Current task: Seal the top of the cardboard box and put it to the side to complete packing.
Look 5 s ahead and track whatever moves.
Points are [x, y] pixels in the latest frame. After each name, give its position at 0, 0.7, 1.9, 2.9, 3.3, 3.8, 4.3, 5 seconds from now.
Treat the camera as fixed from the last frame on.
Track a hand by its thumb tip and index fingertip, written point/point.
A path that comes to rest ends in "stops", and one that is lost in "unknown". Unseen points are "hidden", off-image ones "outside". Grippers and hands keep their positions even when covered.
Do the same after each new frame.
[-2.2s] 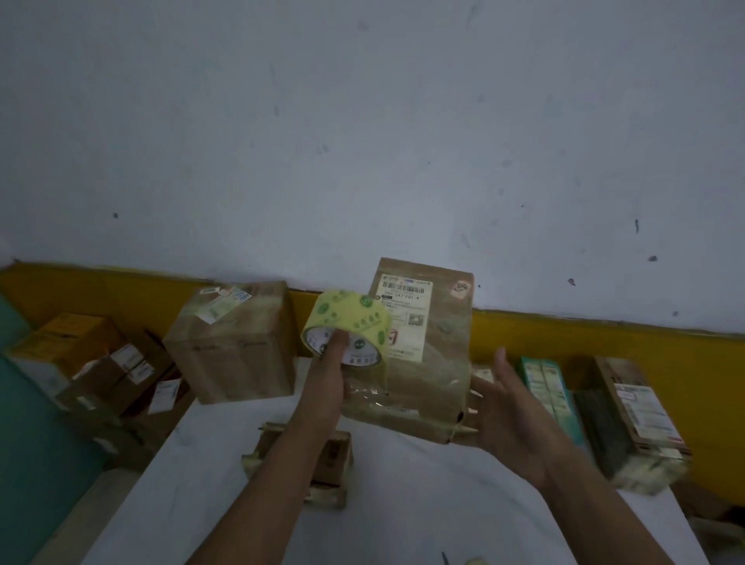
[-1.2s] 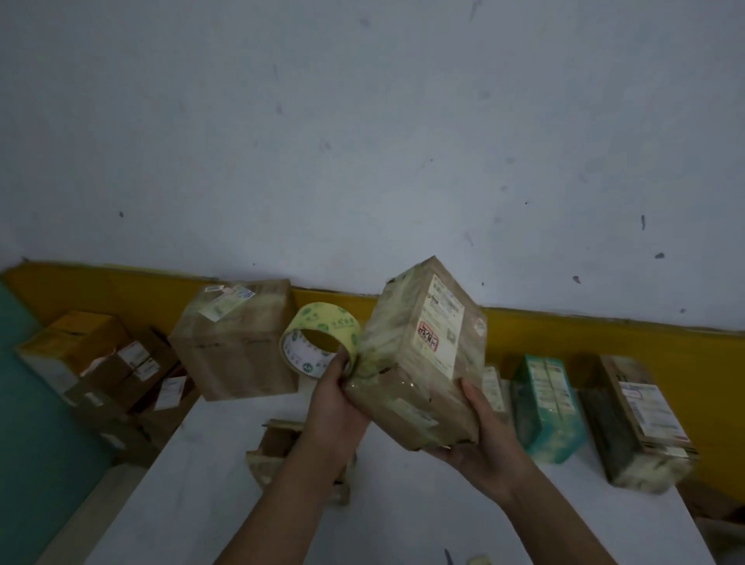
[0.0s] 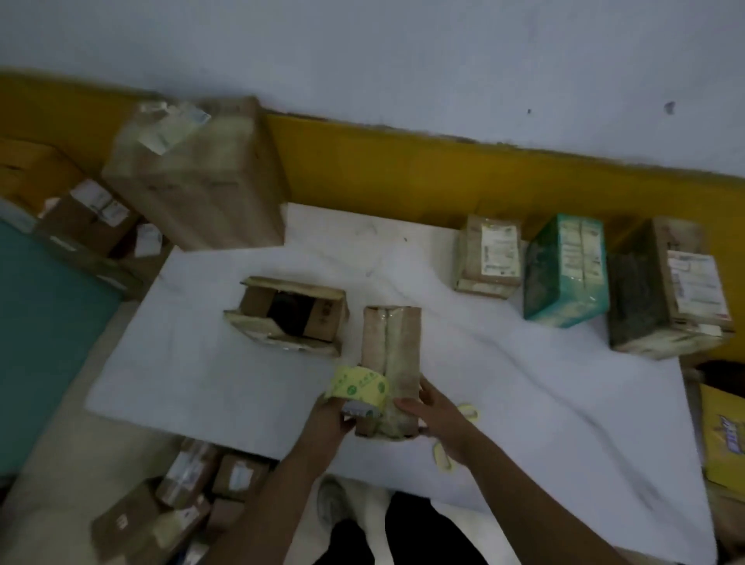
taped brown cardboard box with red-stamped label: [391, 368] [395, 371] [415, 358] [415, 358] [415, 358] [415, 358] [415, 358] [405, 349]
yellow-green roll of clear tape: [357, 391] [380, 406] [393, 431] [414, 443] [410, 448] [388, 446] [395, 442] [375, 461]
yellow-handled scissors: [452, 433] [452, 433] [497, 444] [480, 446] [450, 433] [450, 441] [490, 435] [465, 449]
left hand: [348, 408]/[349, 395] [395, 417]/[371, 406] [406, 421]/[397, 407] [434, 418]/[427, 401] [434, 426]/[428, 401] [416, 427]/[414, 425] [418, 410]/[421, 416] [395, 427]/[394, 443]
right hand: [389, 395]/[399, 371] [398, 399]/[430, 362] [485, 454]/[503, 458] [473, 452]/[477, 461] [442, 435]/[458, 453] [439, 463]/[449, 445] [481, 447]/[497, 443] [413, 394]/[443, 339]

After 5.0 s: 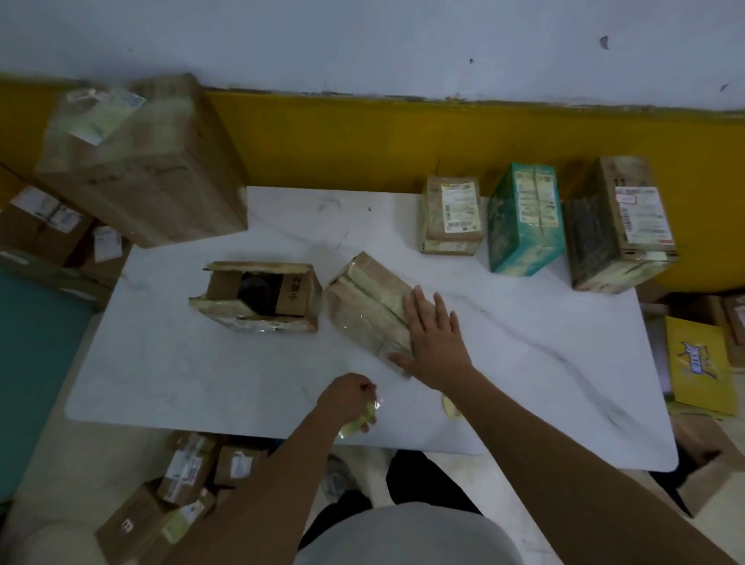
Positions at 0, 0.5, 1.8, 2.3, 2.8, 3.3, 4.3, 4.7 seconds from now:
taped brown cardboard box with red-stamped label: [375, 310] [373, 313] [389, 321] [389, 321] [389, 321] [383, 323] [471, 151] [491, 112]
yellow-green roll of clear tape: [359, 419] [339, 406] [244, 496] [265, 460] [267, 460] [267, 460] hidden hidden
left hand: [376, 387]/[376, 402] [353, 370]/[357, 385] [260, 448]/[237, 427] [279, 431]/[275, 432] [239, 421]/[210, 443] [353, 348]/[352, 336] [463, 161]/[434, 139] [473, 133]/[479, 124]
right hand: [388, 353]/[411, 297] [389, 347]/[400, 305] [253, 430]/[262, 436] [276, 414]/[277, 408] [312, 457]/[296, 422] [399, 333]/[434, 307] [520, 172]/[492, 168] [561, 144]/[514, 130]

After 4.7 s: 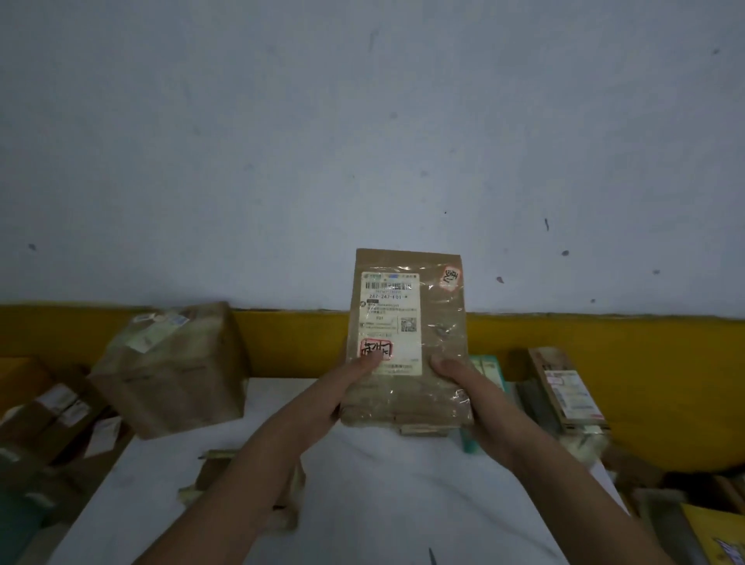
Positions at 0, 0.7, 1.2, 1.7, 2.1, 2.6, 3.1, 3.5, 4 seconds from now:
taped brown cardboard box with red-stamped label: [406, 338] [397, 339] [386, 337] [346, 359] [336, 382] [347, 392] stops
small open cardboard box with dark contents: [239, 489] [239, 489] [239, 489] [239, 489] [239, 489] [239, 489] [249, 478] [238, 500] [298, 532]
left hand: [385, 357]/[396, 347] [379, 342]/[373, 320] [356, 327]/[358, 318] [321, 357]/[328, 357] [313, 401]/[314, 390] [326, 412]/[327, 402] [212, 447]/[193, 442] [217, 521]/[220, 521] [290, 561]/[291, 555]
right hand: [431, 361]/[419, 348] [397, 359]/[408, 334] [418, 335]/[401, 336] [378, 349]/[367, 352] [352, 392]/[348, 384] [368, 411]/[377, 403] [271, 449]/[276, 420] [280, 460]/[278, 466] [336, 496]/[335, 469]

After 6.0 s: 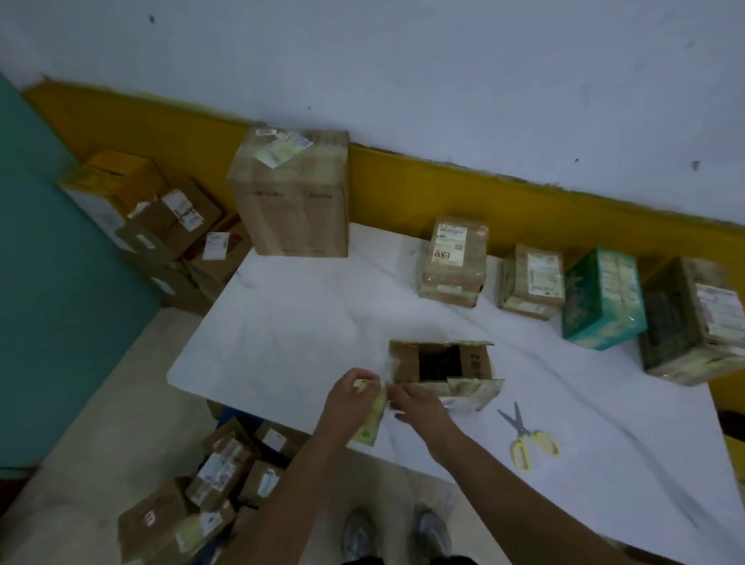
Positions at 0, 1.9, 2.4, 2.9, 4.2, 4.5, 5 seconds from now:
yellow-green roll of clear tape: [370, 416] [469, 434] [476, 453] [492, 456] [527, 452] [529, 420] [491, 406]
small open cardboard box with dark contents: [443, 373] [451, 391] [454, 399] [454, 400] [471, 349] [471, 349] [466, 363]
left hand: [377, 379]/[380, 380] [445, 429]/[466, 424] [456, 447]/[460, 447] [455, 435]/[465, 439] [506, 400]/[507, 414] [511, 365]/[510, 367] [475, 369]/[480, 378]
right hand: [386, 382]/[381, 396] [467, 403]/[469, 410] unknown

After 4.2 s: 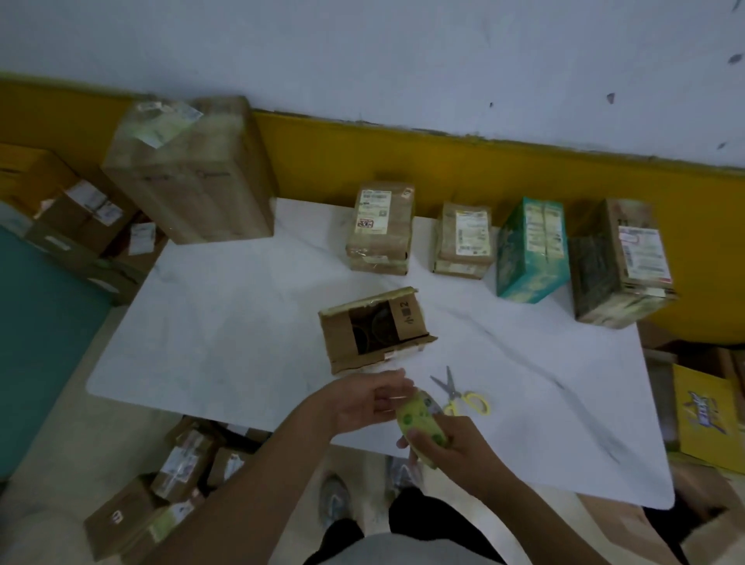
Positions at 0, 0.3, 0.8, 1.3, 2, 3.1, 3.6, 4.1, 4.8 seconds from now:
yellow-green roll of clear tape: [421, 426] [419, 396] [391, 383] [383, 376] [390, 383] [390, 384] [394, 375] [385, 366] [387, 364]
small open cardboard box with dark contents: [375, 331] [375, 331] [380, 338] [378, 341] [379, 349] [379, 338] [379, 334] [380, 322] [378, 316]
left hand: [407, 374]/[414, 387] [408, 339]/[411, 340] [390, 342]/[394, 352] [385, 356]/[388, 357] [389, 364]/[392, 351] [370, 397]/[382, 352] [365, 382]/[381, 358] [380, 349]/[396, 334] [392, 325]/[378, 343]
right hand: [409, 425]/[403, 445] [408, 386]/[407, 428] [384, 363]/[380, 400] [373, 355]/[372, 380] [380, 359]/[384, 379] [393, 382]/[385, 385] [400, 355]/[394, 366] [381, 366]/[380, 382] [388, 363]/[384, 370]

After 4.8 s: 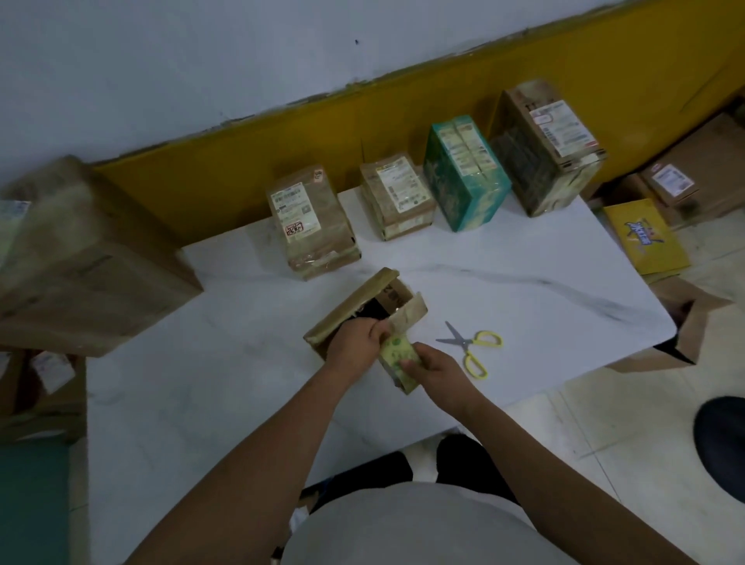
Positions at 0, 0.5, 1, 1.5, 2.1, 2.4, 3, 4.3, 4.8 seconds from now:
yellow-green roll of clear tape: [400, 361] [400, 384] [398, 381] [394, 378] [404, 391] [395, 388] [387, 390] [401, 398] [405, 376]
yellow-handled scissors: [468, 345] [468, 345] [469, 344] [389, 333] [363, 341] [371, 352] [403, 365] [449, 352] [459, 355]
left hand: [382, 319]/[379, 344] [411, 348]/[384, 336] [394, 349]/[360, 308] [389, 370]/[379, 392] [388, 367]/[378, 365] [391, 365]/[367, 358] [387, 363]/[372, 350] [399, 383]/[393, 372] [408, 354]/[381, 325]
right hand: [401, 360]/[400, 368] [398, 361]/[392, 368] [474, 360]/[489, 343] [389, 354]/[394, 340] [367, 349]/[368, 346] [367, 356]/[385, 353] [396, 368]/[418, 352] [444, 342]/[451, 344] [393, 327]/[397, 335]

